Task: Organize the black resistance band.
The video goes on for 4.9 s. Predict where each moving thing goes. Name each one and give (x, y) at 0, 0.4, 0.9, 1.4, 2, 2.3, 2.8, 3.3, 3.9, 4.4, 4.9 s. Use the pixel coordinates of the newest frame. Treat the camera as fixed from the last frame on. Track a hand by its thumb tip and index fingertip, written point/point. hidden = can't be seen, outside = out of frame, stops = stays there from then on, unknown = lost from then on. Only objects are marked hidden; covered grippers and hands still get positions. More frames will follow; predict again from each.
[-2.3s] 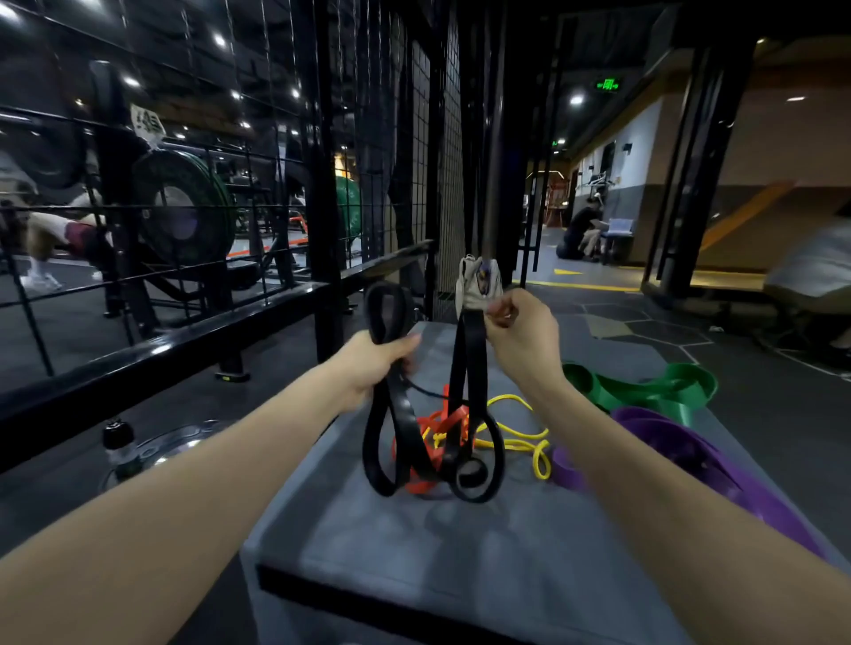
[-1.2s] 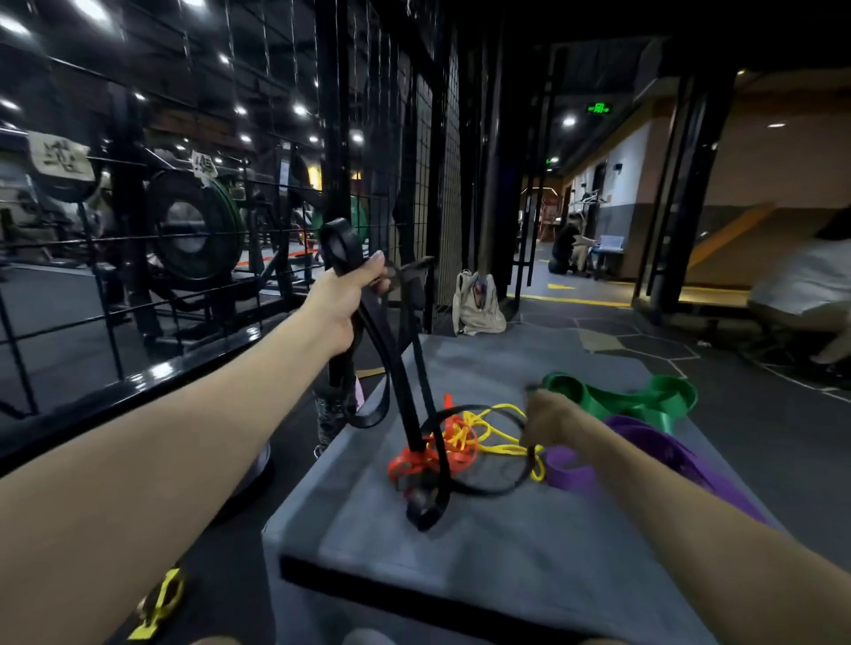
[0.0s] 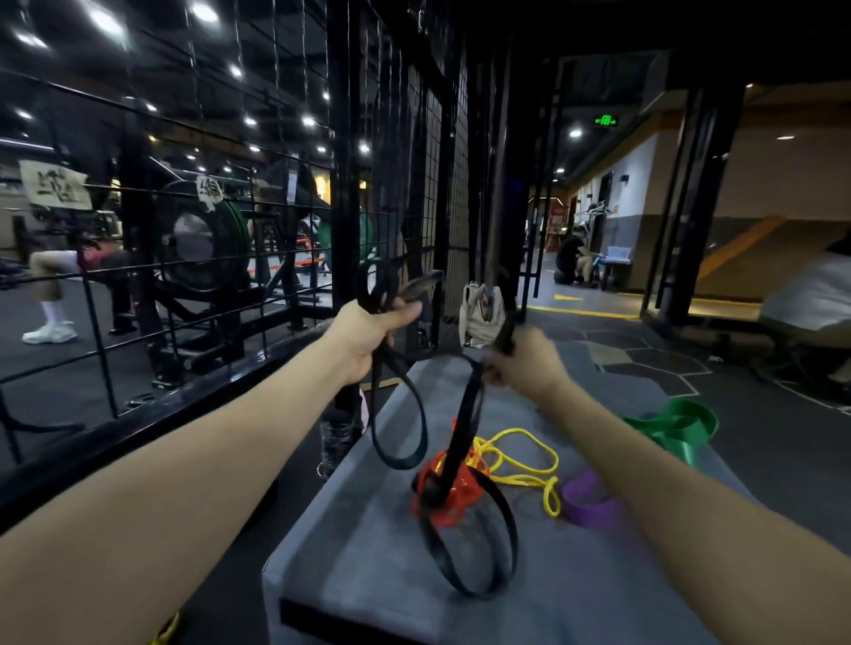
black resistance band: (432, 412) (459, 403) (431, 380) (382, 364) (437, 437) (420, 389) (385, 362) (446, 334) (410, 342) (422, 388) (412, 425)
red resistance band: (448, 485) (459, 522) (437, 510) (487, 486) (494, 477) (477, 457) (472, 463) (460, 470) (480, 485) (486, 468) (482, 492)
left hand: (418, 311)/(403, 311) (480, 382)/(475, 373) (419, 291)/(428, 297) (397, 288)/(379, 301) (499, 421)/(482, 405) (457, 354)/(454, 351) (407, 310)/(406, 318) (470, 266)/(479, 282) (407, 283)/(417, 292) (439, 369)/(435, 375) (438, 366)/(428, 386)
right hand: (494, 356)/(494, 366) (482, 273)/(480, 279) (439, 446)/(440, 427) (485, 425)/(484, 416) (497, 403)/(487, 384) (524, 441)/(518, 437) (576, 456)/(583, 463) (459, 413)/(470, 377) (484, 406)/(504, 420) (512, 363)/(519, 380) (486, 411)/(491, 412)

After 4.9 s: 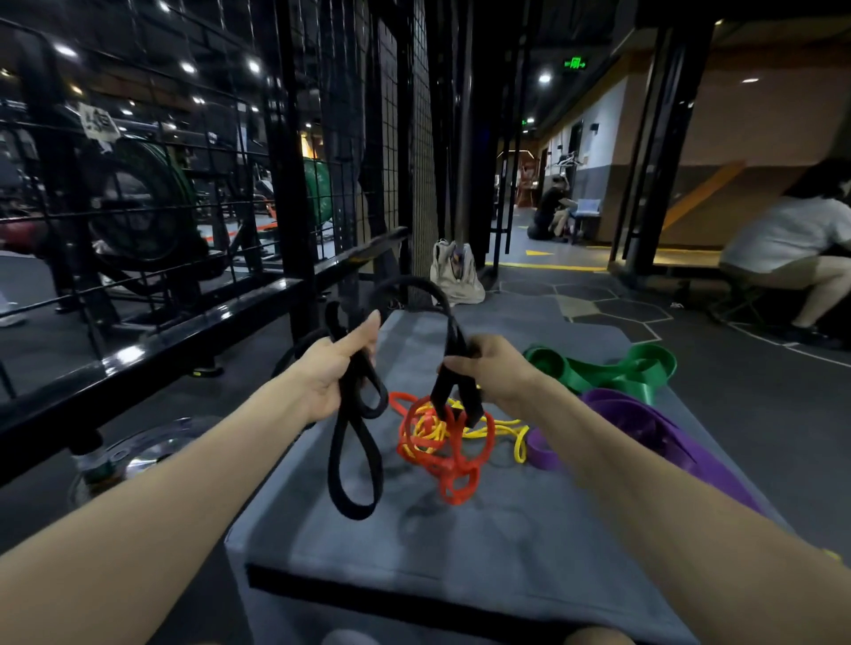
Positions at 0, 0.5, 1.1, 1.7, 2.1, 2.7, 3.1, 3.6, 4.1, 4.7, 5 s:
black resistance band: (366, 383) (380, 390) (333, 402) (334, 416) (340, 423) (333, 423) (356, 420) (357, 416) (371, 385) (255, 388) (266, 389)
red resistance band: (445, 446) (425, 470) (396, 469) (399, 474) (405, 447) (419, 454) (437, 448) (443, 455) (434, 470) (370, 463) (352, 478)
yellow resistance band: (479, 428) (479, 428) (479, 428) (479, 428) (479, 428) (448, 448) (476, 447) (478, 451) (452, 450) (456, 442) (414, 447)
left hand: (389, 319)/(381, 342) (428, 425)/(423, 397) (352, 433)/(348, 416) (356, 454)/(349, 441) (359, 457)/(348, 444) (359, 445)/(347, 436) (384, 446)/(378, 437) (381, 449)/(373, 436) (389, 405)/(383, 399) (270, 405)/(272, 396) (281, 415)/(278, 408)
right hand: (445, 364)/(449, 364) (390, 362)/(382, 379) (388, 449)/(373, 451) (400, 439)/(390, 432) (418, 434)/(413, 433) (461, 445)/(472, 422) (491, 365)/(486, 369) (532, 401)/(528, 408) (456, 430)/(459, 404) (398, 503)/(415, 432) (412, 447)/(409, 416)

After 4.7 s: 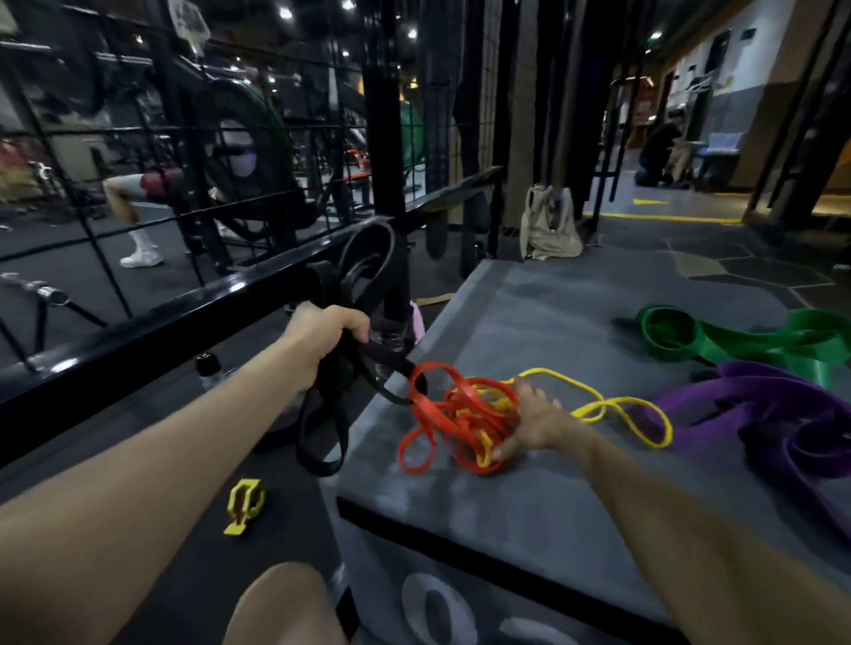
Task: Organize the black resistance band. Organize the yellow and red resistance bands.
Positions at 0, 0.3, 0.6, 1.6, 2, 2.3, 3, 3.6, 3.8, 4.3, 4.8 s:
black resistance band: (348, 326) (358, 329) (393, 320) (528, 313) (561, 336) (550, 351) (525, 353) stops
red resistance band: (459, 416) (440, 429) (440, 435) (638, 396) (628, 398) (621, 397) (590, 417) (552, 426) (542, 429) (542, 426) (549, 438)
yellow resistance band: (558, 406) (508, 405) (508, 414) (803, 425) (704, 441) (695, 442) (634, 453) (563, 493) (561, 495) (539, 471) (531, 448)
left hand: (363, 346)/(364, 336) (373, 356)/(370, 349) (406, 348)/(403, 342) (517, 314)/(516, 293) (539, 351)/(529, 325) (543, 378)/(524, 373) (576, 381)/(565, 416) (500, 410)/(489, 396) (484, 396)/(470, 379) (481, 426)/(457, 400) (542, 420)/(543, 405)
right hand: (489, 462)/(509, 389) (505, 404)/(503, 372) (493, 432)/(470, 393) (834, 378)/(846, 383) (696, 406)/(701, 412) (686, 417)/(701, 421) (594, 430)/(610, 423) (610, 438)/(605, 430) (618, 430)/(615, 428) (614, 427)/(623, 454) (602, 397)/(595, 381)

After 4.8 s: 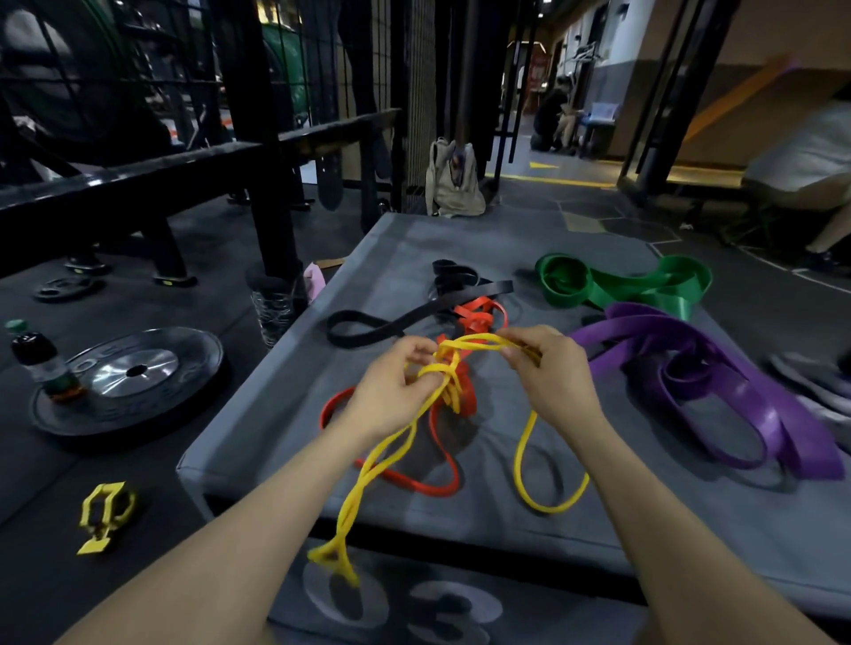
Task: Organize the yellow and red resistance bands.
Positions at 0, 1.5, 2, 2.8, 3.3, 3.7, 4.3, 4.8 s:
red resistance band: (452, 392) (437, 390) (437, 389) (438, 389) (437, 393) (438, 392) stops
yellow resistance band: (432, 406) (406, 432) (410, 425) (413, 425) (413, 426) (413, 425) (425, 421) (408, 446)
left hand: (444, 374)/(445, 358) (386, 383)/(404, 385) (390, 376)/(400, 367) (394, 371)/(407, 370) (413, 375)/(416, 371) (410, 367)/(413, 365) (429, 384)/(414, 384) (425, 391)/(421, 382)
right hand: (505, 344)/(498, 327) (441, 372)/(434, 377) (458, 370)/(456, 391) (449, 390)/(450, 383) (461, 390)/(439, 377) (445, 386)/(431, 389) (487, 331)/(482, 330) (443, 371)/(435, 324)

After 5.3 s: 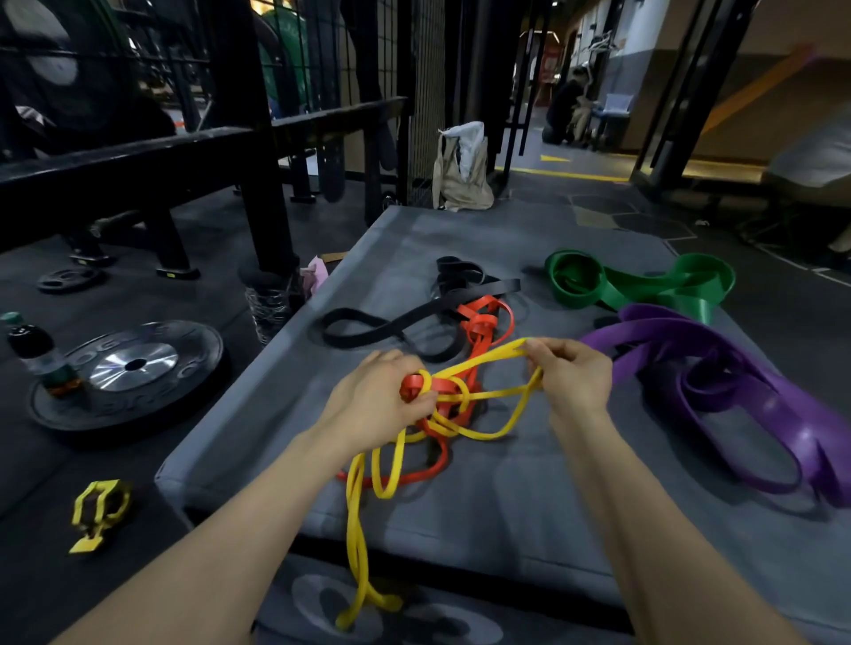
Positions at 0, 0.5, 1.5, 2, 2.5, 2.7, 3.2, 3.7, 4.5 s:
red resistance band: (445, 386) (442, 397) (416, 390) (402, 388) (407, 375) (411, 373) (419, 371) (444, 375) (436, 398)
yellow resistance band: (428, 419) (399, 452) (395, 417) (395, 409) (397, 405) (400, 400) (405, 407) (415, 434) (415, 434)
left hand: (436, 392)/(417, 393) (430, 401)/(433, 380) (389, 356)/(385, 367) (379, 348)/(383, 356) (407, 390)/(418, 322) (393, 396)/(408, 315) (396, 371)/(413, 359) (398, 422)/(442, 422) (432, 375)/(434, 376)
right hand: (526, 340)/(526, 346) (444, 386)/(445, 396) (476, 355)/(475, 357) (470, 396)/(470, 398) (437, 415)/(421, 385) (413, 407)/(427, 367) (436, 418)/(428, 410) (420, 376)/(417, 349) (459, 336)/(457, 315)

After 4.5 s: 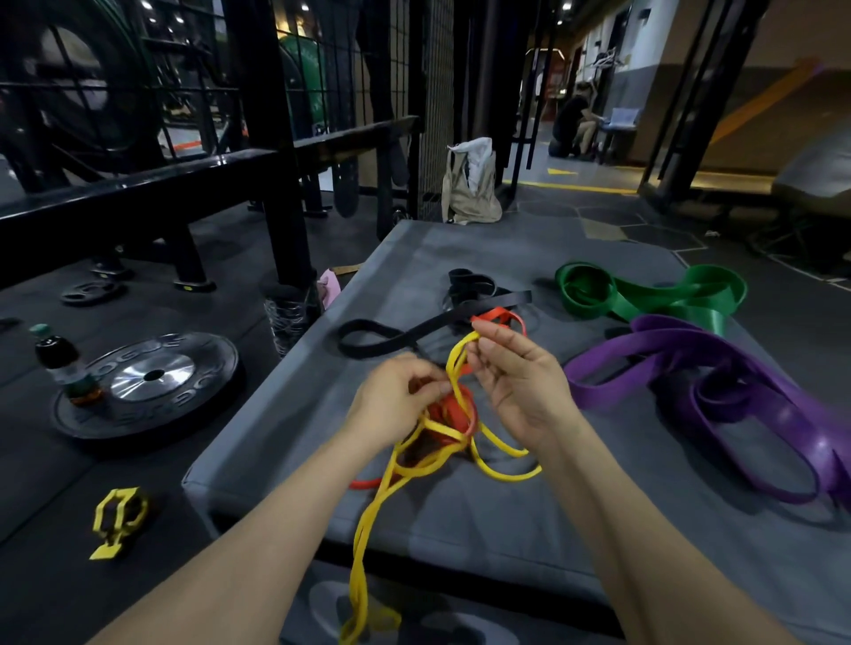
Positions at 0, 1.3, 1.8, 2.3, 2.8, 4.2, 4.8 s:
red resistance band: (452, 406) (450, 407) (451, 419) (452, 399) (477, 409) (428, 387) (431, 379)
yellow resistance band: (432, 442) (437, 434) (445, 433) (422, 432) (460, 433) (423, 382) (432, 399)
left hand: (449, 383)/(450, 385) (441, 337)/(450, 338) (475, 400)/(475, 406) (437, 312)/(444, 328) (492, 378)/(498, 366) (385, 304)/(391, 331) (346, 329)/(352, 339)
right hand: (475, 345)/(474, 325) (471, 363)/(463, 366) (515, 302)/(509, 299) (441, 392)/(436, 372) (513, 265)/(516, 270) (517, 323)/(523, 348) (524, 344)/(517, 345)

